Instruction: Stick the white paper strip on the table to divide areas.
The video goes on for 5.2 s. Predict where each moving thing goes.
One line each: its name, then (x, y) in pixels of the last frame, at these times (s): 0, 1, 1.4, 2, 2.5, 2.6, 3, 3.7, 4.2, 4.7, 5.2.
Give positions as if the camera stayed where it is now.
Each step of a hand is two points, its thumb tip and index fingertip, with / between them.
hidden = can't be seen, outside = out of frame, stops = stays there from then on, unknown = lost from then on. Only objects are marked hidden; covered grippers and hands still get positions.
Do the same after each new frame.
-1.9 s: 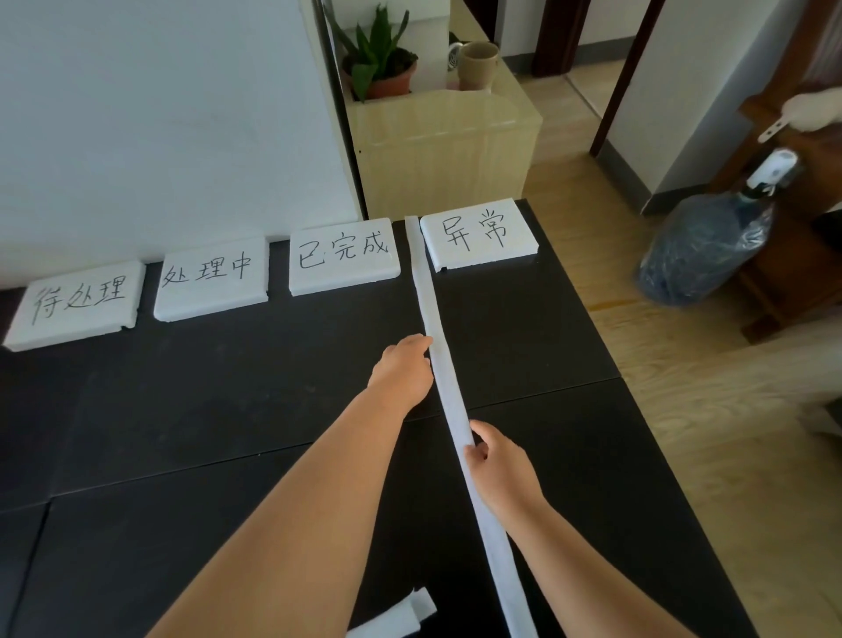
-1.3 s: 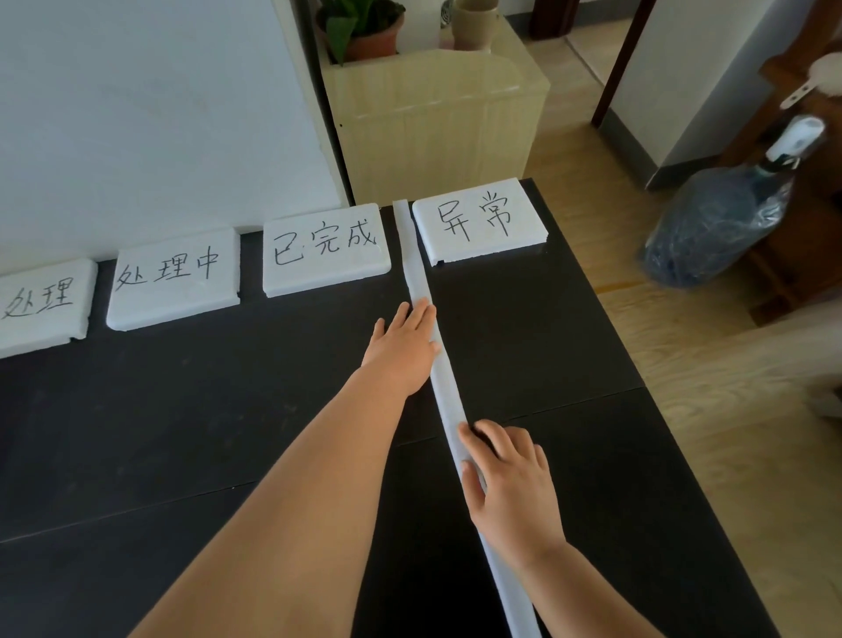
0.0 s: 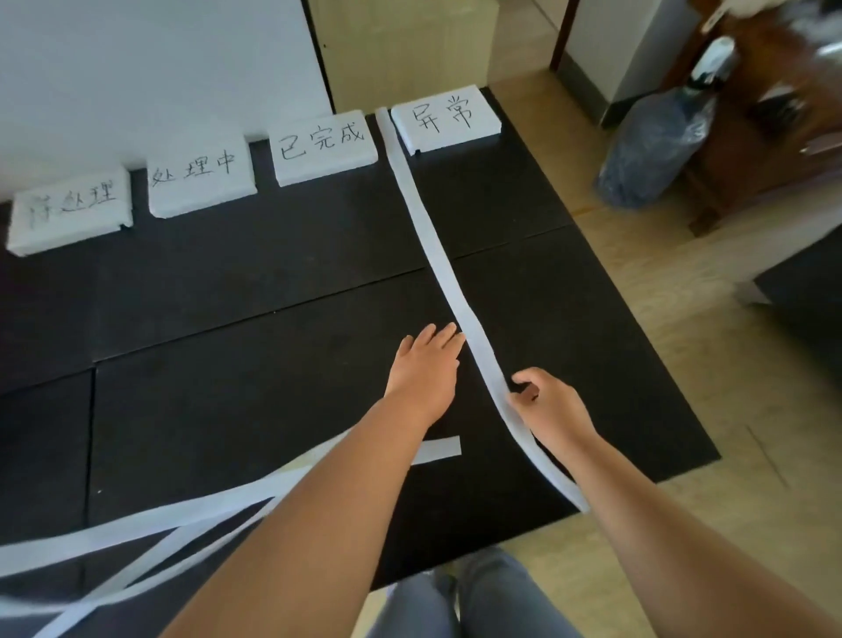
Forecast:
white paper strip: (184, 513) (184, 513) (184, 513) (184, 513) (184, 513) (184, 513) (218, 481) (230, 436) (240, 330) (250, 347) (244, 367)
white paper strip: (164, 575) (164, 575) (164, 575) (164, 575) (164, 575) (164, 575) (159, 560) (150, 559) (149, 562) (174, 554) (174, 554)
white paper strip: (145, 563) (145, 563) (145, 563) (145, 563) (145, 563) (145, 563) (171, 541) (155, 553) (157, 555) (221, 492) (221, 492)
left hand: (450, 358)/(460, 323) (503, 435)/(507, 396) (492, 398)/(495, 367) (486, 408)/(484, 364) (276, 529)/(261, 490) (245, 556)/(229, 517) (168, 579)/(172, 528) (160, 573)/(171, 544) (152, 600)/(172, 552) (154, 492)/(163, 452) (50, 401)/(58, 375)
right hand: (511, 391)/(515, 373) (533, 479)/(546, 477) (528, 479)/(520, 448) (535, 471)/(519, 443) (430, 452)/(416, 443) (384, 465)/(372, 457) (238, 491)/(239, 473) (247, 482)/(241, 478) (248, 405)/(252, 394) (242, 425)/(225, 413) (272, 435)/(261, 439)

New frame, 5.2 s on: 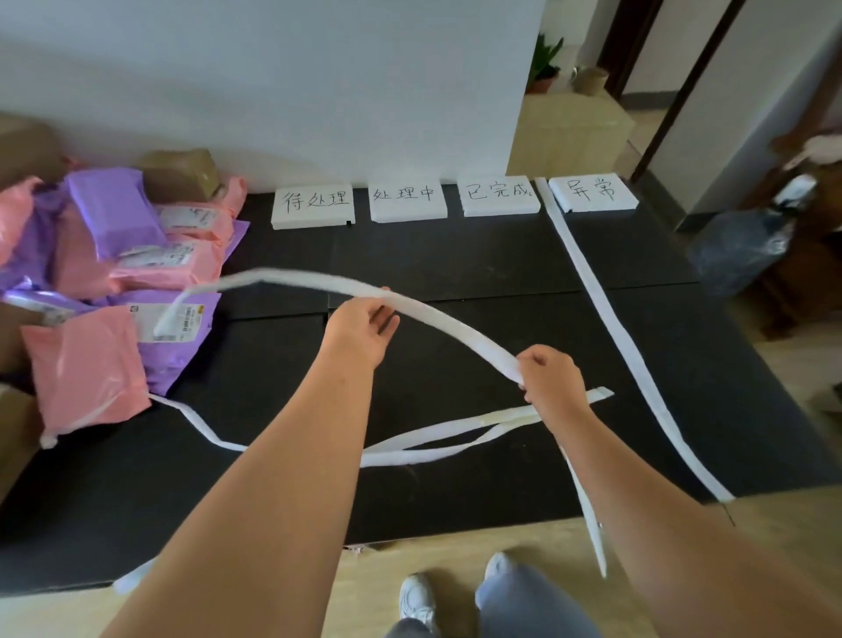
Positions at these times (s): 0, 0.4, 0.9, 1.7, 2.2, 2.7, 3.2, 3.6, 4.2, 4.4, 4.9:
white paper strip: (454, 329) (481, 341) (495, 328) (474, 332) (476, 331) (477, 332) (489, 342) (495, 335) (483, 330) stops
white paper strip: (375, 459) (375, 459) (375, 459) (375, 459) (375, 459) (375, 459) (375, 459) (375, 459) (362, 451) (351, 441) (363, 403)
white paper strip: (382, 447) (382, 447) (382, 447) (382, 447) (382, 447) (382, 447) (382, 447) (382, 447) (365, 463) (355, 444) (354, 383)
left hand: (385, 302)/(382, 290) (434, 271)/(427, 265) (483, 244)/(462, 232) (464, 264)/(467, 265) (465, 273)/(469, 252) (469, 277)/(469, 256) (440, 311)/(442, 295) (458, 376)/(459, 366) (436, 443)/(446, 428) (419, 437)/(436, 413) (418, 443)/(435, 421)
right hand: (524, 358)/(512, 362) (522, 348)/(512, 339) (515, 308)/(512, 301) (485, 323)/(485, 315) (488, 328)/(489, 321) (487, 329)/(491, 321) (493, 348)/(502, 328) (506, 366)/(525, 340) (498, 431)/(512, 415) (514, 426)/(524, 407) (523, 430)/(521, 391)

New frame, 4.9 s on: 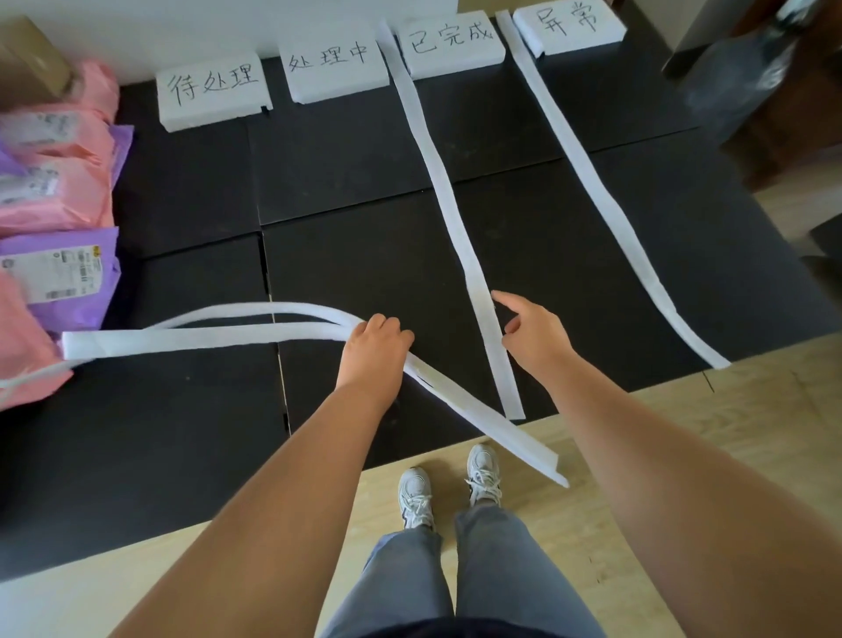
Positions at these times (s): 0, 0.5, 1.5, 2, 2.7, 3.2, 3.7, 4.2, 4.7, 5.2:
white paper strip: (322, 330) (320, 335) (341, 270) (433, 236) (457, 264) (431, 249) (330, 228) (301, 228) (320, 236) (316, 245)
white paper strip: (309, 309) (306, 308) (362, 254) (471, 194) (547, 201) (535, 206) stops
left hand: (392, 363)/(407, 336) (394, 357)/(407, 327) (384, 282)/(373, 307) (414, 223)/(411, 219) (424, 230)/(411, 223) (376, 217)/(367, 212) (267, 165)/(229, 127) (261, 147)/(236, 112) (286, 176)/(280, 157) (288, 201)/(292, 185)
right hand: (505, 331)/(499, 288) (491, 331)/(476, 289) (477, 288)/(468, 275) (548, 253)/(539, 262) (584, 255)/(600, 240) (427, 268)/(432, 234) (359, 252)/(353, 247) (314, 270)/(314, 257) (325, 263)/(325, 228) (319, 276)/(323, 244)

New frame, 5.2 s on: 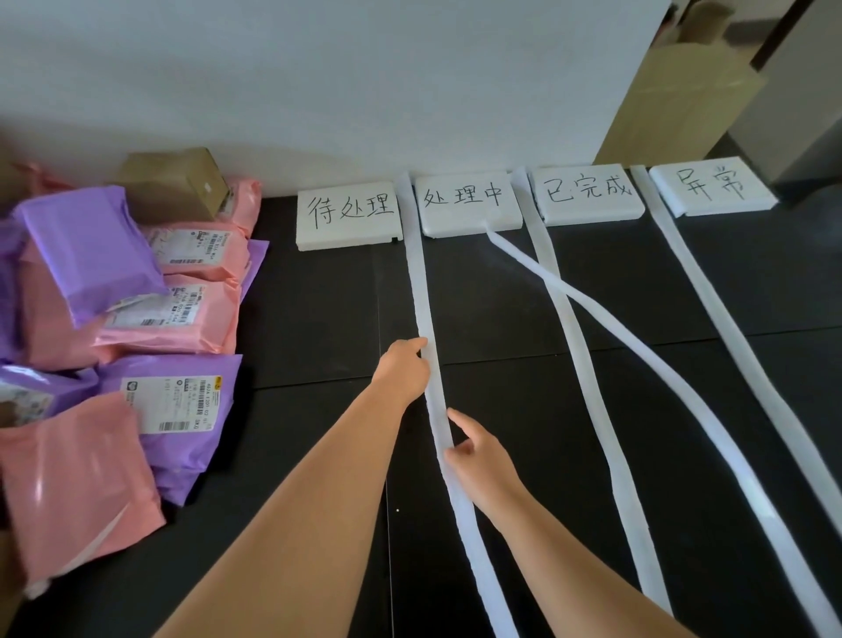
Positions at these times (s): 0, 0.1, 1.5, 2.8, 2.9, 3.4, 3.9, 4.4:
white paper strip: (437, 401) (436, 402) (430, 353) (445, 420) (445, 423) (448, 432) (447, 426) (446, 422)
left hand: (419, 355)/(421, 332) (419, 359)/(423, 336) (411, 272)/(419, 242) (441, 511)/(457, 471) (445, 531)/(463, 490) (441, 569)/(459, 525) (444, 537)/(461, 484) (431, 556)/(466, 519)
right hand: (444, 449)/(447, 405) (445, 450)/(449, 409) (421, 313)/(421, 288) (488, 557)/(488, 513) (491, 582)/(489, 535) (479, 636)/(479, 569) (475, 632)/(471, 577) (481, 636)/(476, 593)

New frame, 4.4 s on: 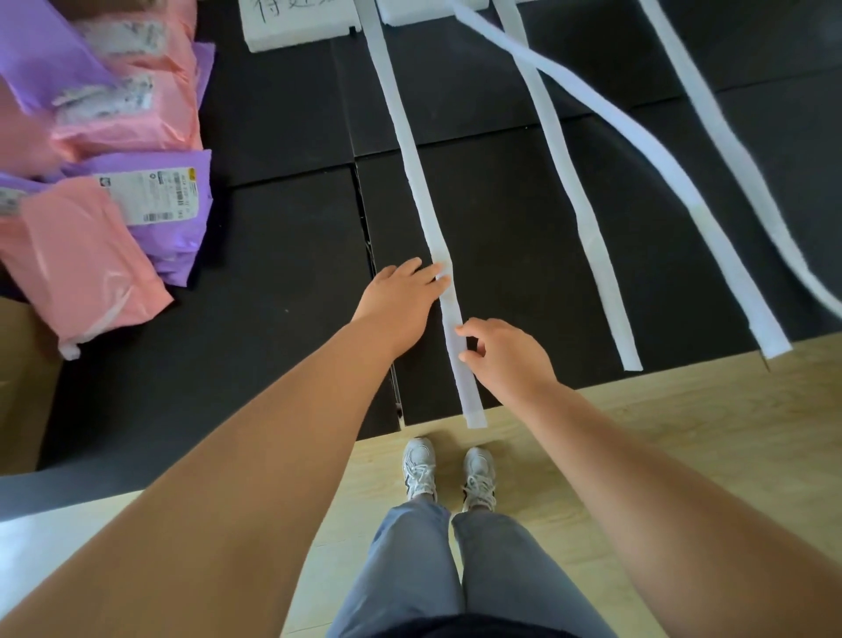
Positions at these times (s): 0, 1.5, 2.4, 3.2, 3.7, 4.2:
white paper strip: (671, 171) (617, 206) (524, 231) (384, 273) (362, 272) (355, 251)
left hand: (418, 296)/(447, 266) (586, 169)/(598, 141) (549, 129)/(525, 124) (255, 127)/(251, 94) (248, 172)/(245, 163) (212, 220)/(216, 209)
right hand: (465, 344)/(460, 320) (688, 184)/(692, 160) (591, 181)/(588, 175) (340, 275)/(333, 266) (321, 248)/(317, 240) (298, 232)/(299, 221)

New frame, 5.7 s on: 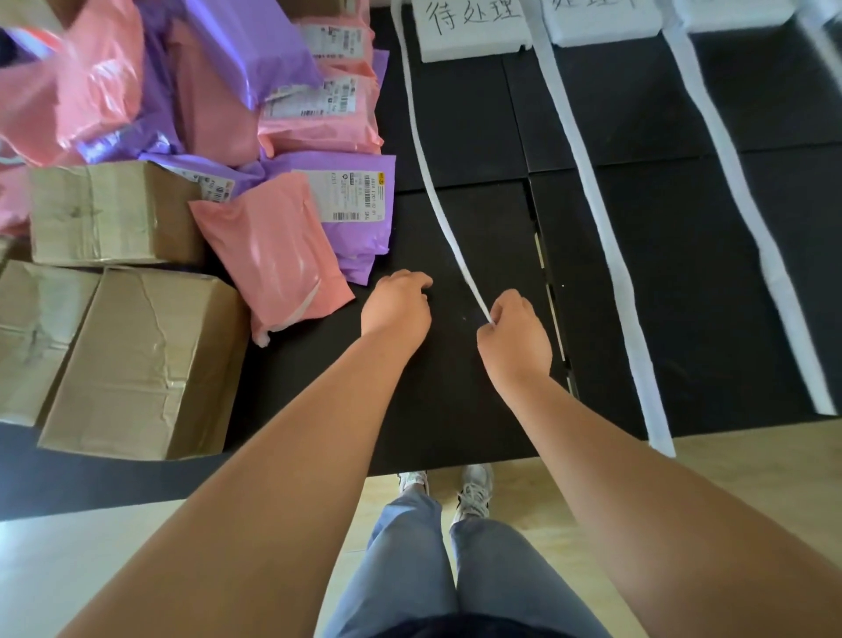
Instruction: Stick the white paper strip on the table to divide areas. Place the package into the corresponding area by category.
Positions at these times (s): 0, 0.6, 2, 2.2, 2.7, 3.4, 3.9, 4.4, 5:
large brown cardboard box: (145, 362) (145, 362) (145, 362) (145, 362) (145, 362) (145, 362) (146, 372) (115, 409) (12, 263)
left hand: (414, 289)/(423, 270) (435, 282)/(446, 254) (416, 315)/(446, 275) (410, 333)/(440, 281) (375, 374)/(375, 314) (61, 378)/(57, 328) (44, 387)/(51, 349) outside outside
right hand: (492, 326)/(493, 314) (463, 347)/(470, 310) (460, 383)/(450, 328) (463, 376)/(450, 330) (478, 347)/(469, 322) (214, 360)/(240, 332) (166, 394)/(208, 358) (164, 355)/(193, 362) (63, 210)/(149, 192)

